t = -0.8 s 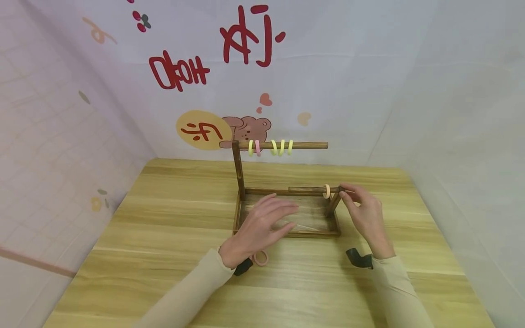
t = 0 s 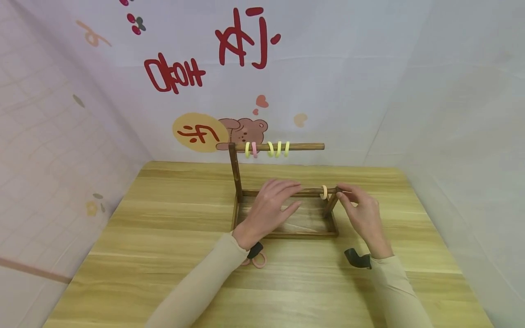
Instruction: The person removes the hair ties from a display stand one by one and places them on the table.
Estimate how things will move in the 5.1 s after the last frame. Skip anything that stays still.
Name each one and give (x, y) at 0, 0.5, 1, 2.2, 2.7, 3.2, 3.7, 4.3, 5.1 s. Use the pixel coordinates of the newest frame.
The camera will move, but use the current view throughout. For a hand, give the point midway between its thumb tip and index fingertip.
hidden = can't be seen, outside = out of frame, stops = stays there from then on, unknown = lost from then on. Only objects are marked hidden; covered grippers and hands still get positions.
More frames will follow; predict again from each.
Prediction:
left hand: (304, 196) (318, 194) (327, 191) (330, 194) (328, 194) (327, 193) (325, 192) (322, 193) (319, 192)

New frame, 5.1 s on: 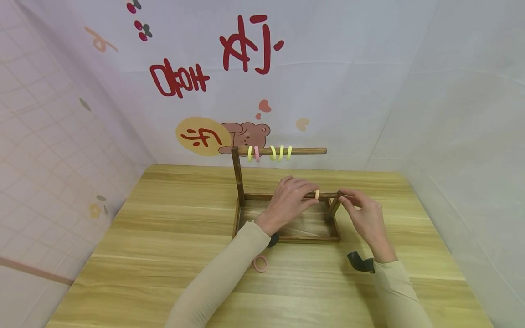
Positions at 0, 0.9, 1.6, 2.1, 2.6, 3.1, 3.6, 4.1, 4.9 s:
orange hair tie: (317, 194) (313, 194) (311, 194) (308, 194) (306, 194) (303, 193) (302, 194) (299, 194) (296, 194)
left hand: (321, 196) (317, 195) (315, 195) (312, 195) (309, 195) (307, 195) (305, 195) unknown

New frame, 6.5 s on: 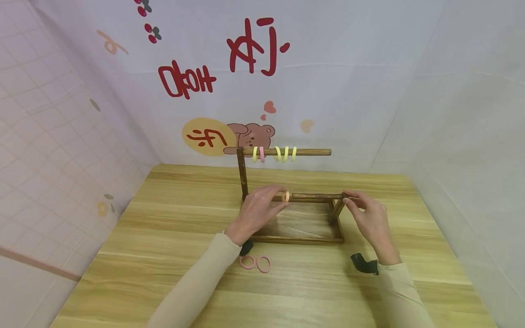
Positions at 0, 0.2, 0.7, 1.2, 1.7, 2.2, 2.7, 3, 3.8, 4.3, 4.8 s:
orange hair tie: (286, 196) (285, 198) (284, 200) (283, 203) (283, 205) (281, 209) (280, 214) (280, 219) (282, 231) (284, 248) (281, 258)
left hand: (289, 198) (288, 200) (288, 203) (287, 205) (287, 207) (286, 211) (283, 216) (283, 221) (287, 235) (287, 251) (286, 260)

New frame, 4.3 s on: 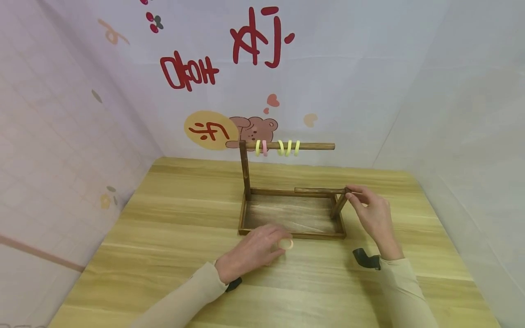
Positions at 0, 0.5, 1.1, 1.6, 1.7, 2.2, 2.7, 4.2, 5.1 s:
orange hair tie: (286, 243) (283, 253) (281, 258) stops
left hand: (289, 247) (288, 255) (287, 259) (266, 231) (257, 217) (238, 153) (244, 142) stops
right hand: (349, 191) (350, 191) (349, 192) (350, 192) (350, 192) (350, 192) (350, 192) (306, 148) (296, 147)

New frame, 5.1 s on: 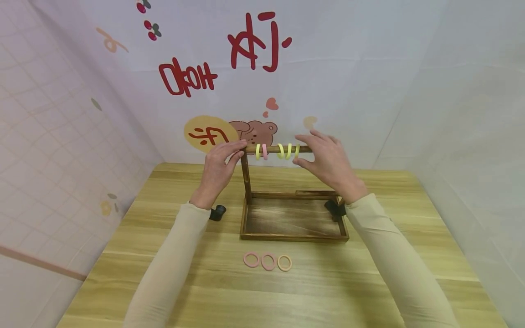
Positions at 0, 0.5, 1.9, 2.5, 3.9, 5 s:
yellow hair tie: (297, 151) (297, 151) (298, 150) (301, 149) (303, 149) (309, 148)
right hand: (296, 150) (297, 153) (298, 151) (302, 150) (301, 152) (308, 152)

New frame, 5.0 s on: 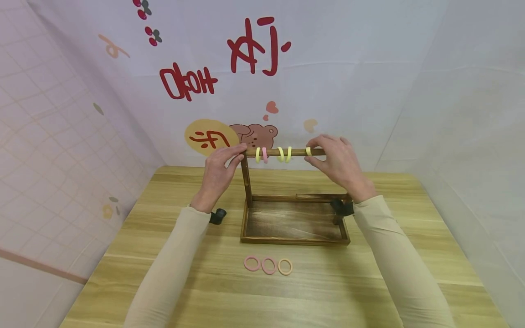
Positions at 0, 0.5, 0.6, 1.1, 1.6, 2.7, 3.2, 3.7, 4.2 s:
yellow hair tie: (308, 151) (306, 152) (304, 152) (297, 153) (296, 153) (308, 150) (313, 148) (320, 149) (326, 150)
right hand: (308, 154) (306, 153) (304, 153) (296, 155) (292, 156) (304, 155) (309, 153) (315, 152) (321, 152)

